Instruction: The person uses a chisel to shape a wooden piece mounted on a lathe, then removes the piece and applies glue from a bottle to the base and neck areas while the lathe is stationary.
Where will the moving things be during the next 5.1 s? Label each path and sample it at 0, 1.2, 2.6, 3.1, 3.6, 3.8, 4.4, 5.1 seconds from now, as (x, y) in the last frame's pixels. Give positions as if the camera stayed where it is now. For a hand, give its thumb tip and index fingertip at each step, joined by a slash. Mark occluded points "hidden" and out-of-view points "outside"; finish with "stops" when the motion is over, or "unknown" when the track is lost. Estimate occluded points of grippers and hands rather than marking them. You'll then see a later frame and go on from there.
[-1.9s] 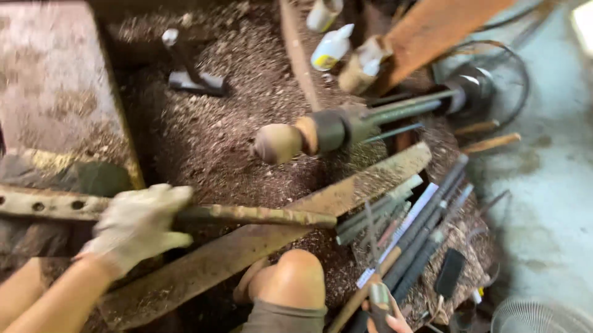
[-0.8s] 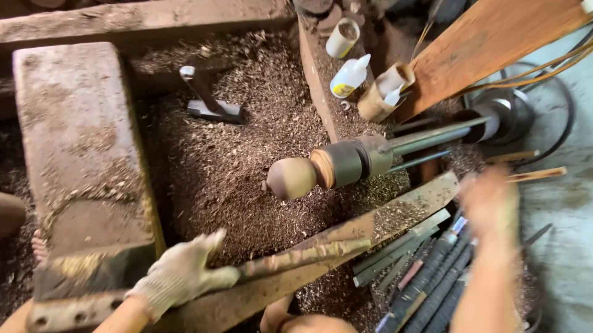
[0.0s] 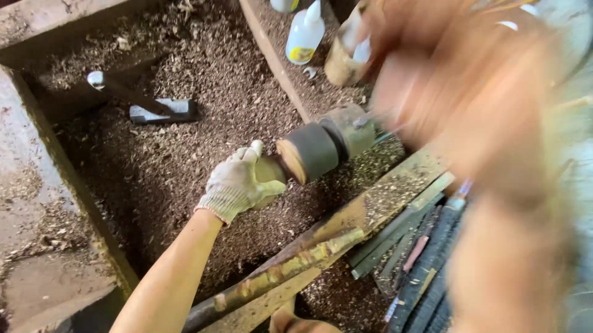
rounded wooden workpiece: (269, 173) (276, 180) (274, 178) (272, 178) (268, 179) (263, 174) (269, 170) (243, 187)
left hand: (283, 189)/(254, 141) (211, 233)/(194, 200) (216, 237)/(200, 209) (216, 235)/(202, 208) (231, 220)/(204, 176) (268, 200)/(242, 145) (282, 190)/(267, 136) (250, 182)/(251, 171)
right hand: (365, 134)/(361, 93) (297, 169)/(287, 168) (291, 168)/(281, 166) (290, 166)/(281, 163) (290, 168)/(277, 162) (287, 171)/(268, 167) (282, 175)/(270, 168) (325, 204)/(324, 185)

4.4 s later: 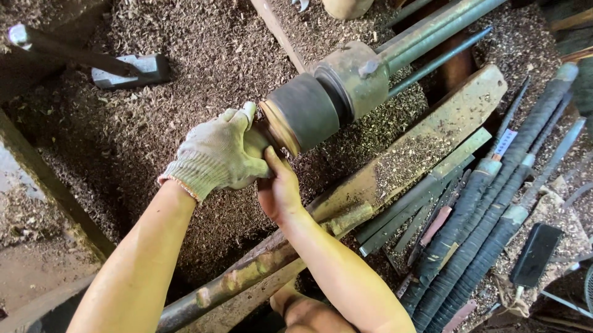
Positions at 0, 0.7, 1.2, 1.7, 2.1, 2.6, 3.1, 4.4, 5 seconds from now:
rounded wooden workpiece: (254, 144) (232, 163) (242, 153) (239, 147) (238, 149) (241, 151) (245, 142) stops
small glue bottle with thin nozzle: outside outside outside outside outside outside outside (316, 145) (319, 144)
left hand: (267, 171)/(244, 102) (237, 159)/(242, 143) (230, 138)/(214, 114) (248, 187)/(207, 112) (230, 172)/(215, 118) (245, 191)/(214, 120) (217, 198)/(186, 164) (225, 213)/(193, 171) (225, 213)/(193, 173)
right hand: (272, 149)/(259, 140) (323, 183)/(320, 161) (275, 201)/(287, 199) (260, 192)/(266, 183) (276, 187)/(284, 189) (265, 185)/(267, 176) (365, 8)/(383, 7) (305, 162)/(307, 131) (309, 160)/(310, 133)

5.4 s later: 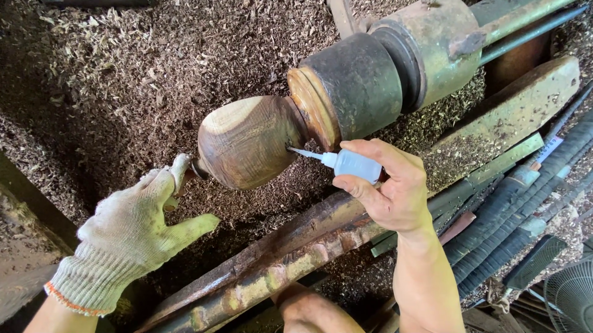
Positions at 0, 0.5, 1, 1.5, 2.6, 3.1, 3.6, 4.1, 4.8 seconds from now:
small glue bottle with thin nozzle: (356, 166) (356, 167) (355, 164) (272, 192) outside outside outside (38, 172) (47, 158)
left hand: (215, 226)/(179, 163) (214, 226)/(177, 157) (212, 224)/(178, 157) (188, 238)/(159, 157) outside outside (9, 155)/outside (71, 184)/(20, 146) (81, 182)/(62, 156)
right hand: (335, 182)/(347, 145) (338, 183)/(347, 149) (337, 181)/(346, 147) (248, 210)/(279, 169) (208, 168)/(203, 129) (259, 207)/(264, 193) (254, 132)/(275, 95) (245, 116)/(261, 93) (234, 108)/(250, 110)

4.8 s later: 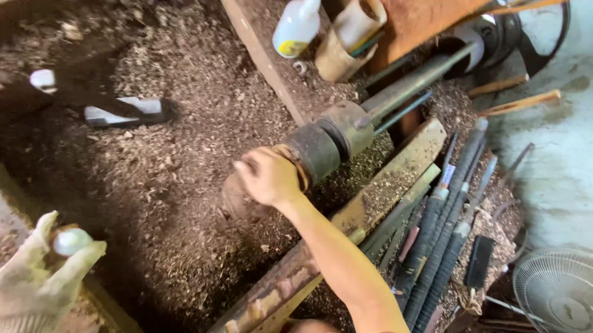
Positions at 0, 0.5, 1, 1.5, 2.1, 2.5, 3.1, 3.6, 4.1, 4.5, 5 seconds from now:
rounded wooden workpiece: (241, 194) (241, 194) (241, 194) (243, 201) (239, 196) (240, 198) (244, 198) (243, 196) (245, 196) (253, 203) (253, 203)
black cylindrical lathe chuck: (312, 153) (312, 153) (312, 153) (316, 156) (303, 157) (300, 158) (298, 159) (295, 158) (294, 159) (317, 162) (317, 162)
small glue bottle with thin nozzle: (71, 241) (55, 248) (66, 252) (216, 238) (245, 219) (243, 217) (253, 219) (250, 214) (246, 211) (136, 258) (93, 263)
left hand: (100, 257)/(84, 238) (85, 258)/(38, 231) (91, 261)/(68, 243) (234, 244)/(203, 205) (262, 219)/(237, 191) (259, 215)/(234, 191) (266, 219)/(244, 192) (267, 217)/(242, 190) (263, 213)/(237, 199) (165, 255)/(109, 222) (107, 263)/(48, 227)
right hand: (232, 172)/(240, 174) (214, 188)/(228, 190) (211, 225)/(216, 199) (280, 147)/(281, 152) (278, 144)/(276, 144) (281, 145)/(276, 143) (289, 166)/(287, 156) (292, 171)/(290, 157) (294, 173)/(293, 158) (269, 253)/(262, 248) (228, 243)/(213, 216)

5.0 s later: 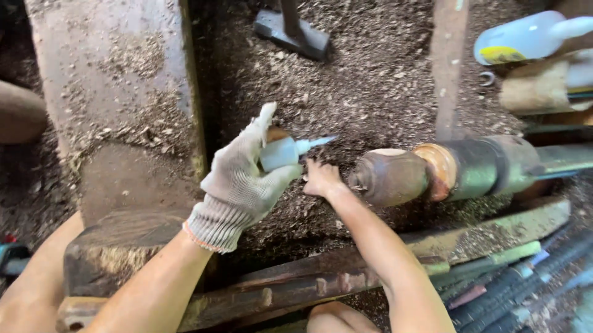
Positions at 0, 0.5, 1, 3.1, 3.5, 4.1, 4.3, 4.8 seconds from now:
black cylindrical lathe chuck: (471, 168) (471, 168) (471, 168) (471, 168) (471, 168) (451, 171) stops
small glue bottle with thin nozzle: (282, 154) (292, 146) (286, 129) hidden (254, 156) (398, 208) (412, 202) (422, 199)
left hand: (291, 162)/(266, 99) (310, 157)/(287, 94) (304, 140)/(274, 83) unknown
right hand: (313, 189)/(310, 157) (322, 215)/(318, 192) (415, 201)/(457, 190) (400, 198)/(420, 166) (379, 204)/(392, 173) (476, 194)/(479, 173) (470, 192)/(472, 170) (456, 172)/(464, 154)

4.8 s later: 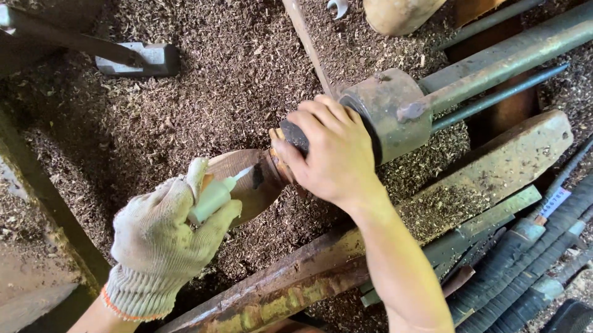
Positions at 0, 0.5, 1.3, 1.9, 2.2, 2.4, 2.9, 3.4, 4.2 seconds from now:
rounded wooden workpiece: (243, 181) (244, 184) (245, 174) (248, 180) (249, 181) (249, 182) (249, 180) (263, 179) (258, 177)
small glue bottle with thin nozzle: (212, 198) (228, 210) (226, 214) (224, 205) (224, 204) (223, 202) (232, 209) (239, 210) hidden
left hand: (238, 206)/(206, 166) (253, 217)/(223, 176) (254, 221)/(224, 185) (249, 209)/(216, 172) (250, 206)/(218, 165) (250, 204)/(218, 162) (256, 212)/(227, 185) (257, 192)/(250, 158) (262, 204)/(268, 183)
right hand: (277, 146)/(294, 119) (297, 148)/(299, 135) (300, 133)/(298, 121) (308, 108)/(304, 109) (304, 152)/(304, 138) (307, 148)/(305, 137) (311, 145)/(307, 134) (314, 141)/(310, 130) (316, 135)/(312, 127)

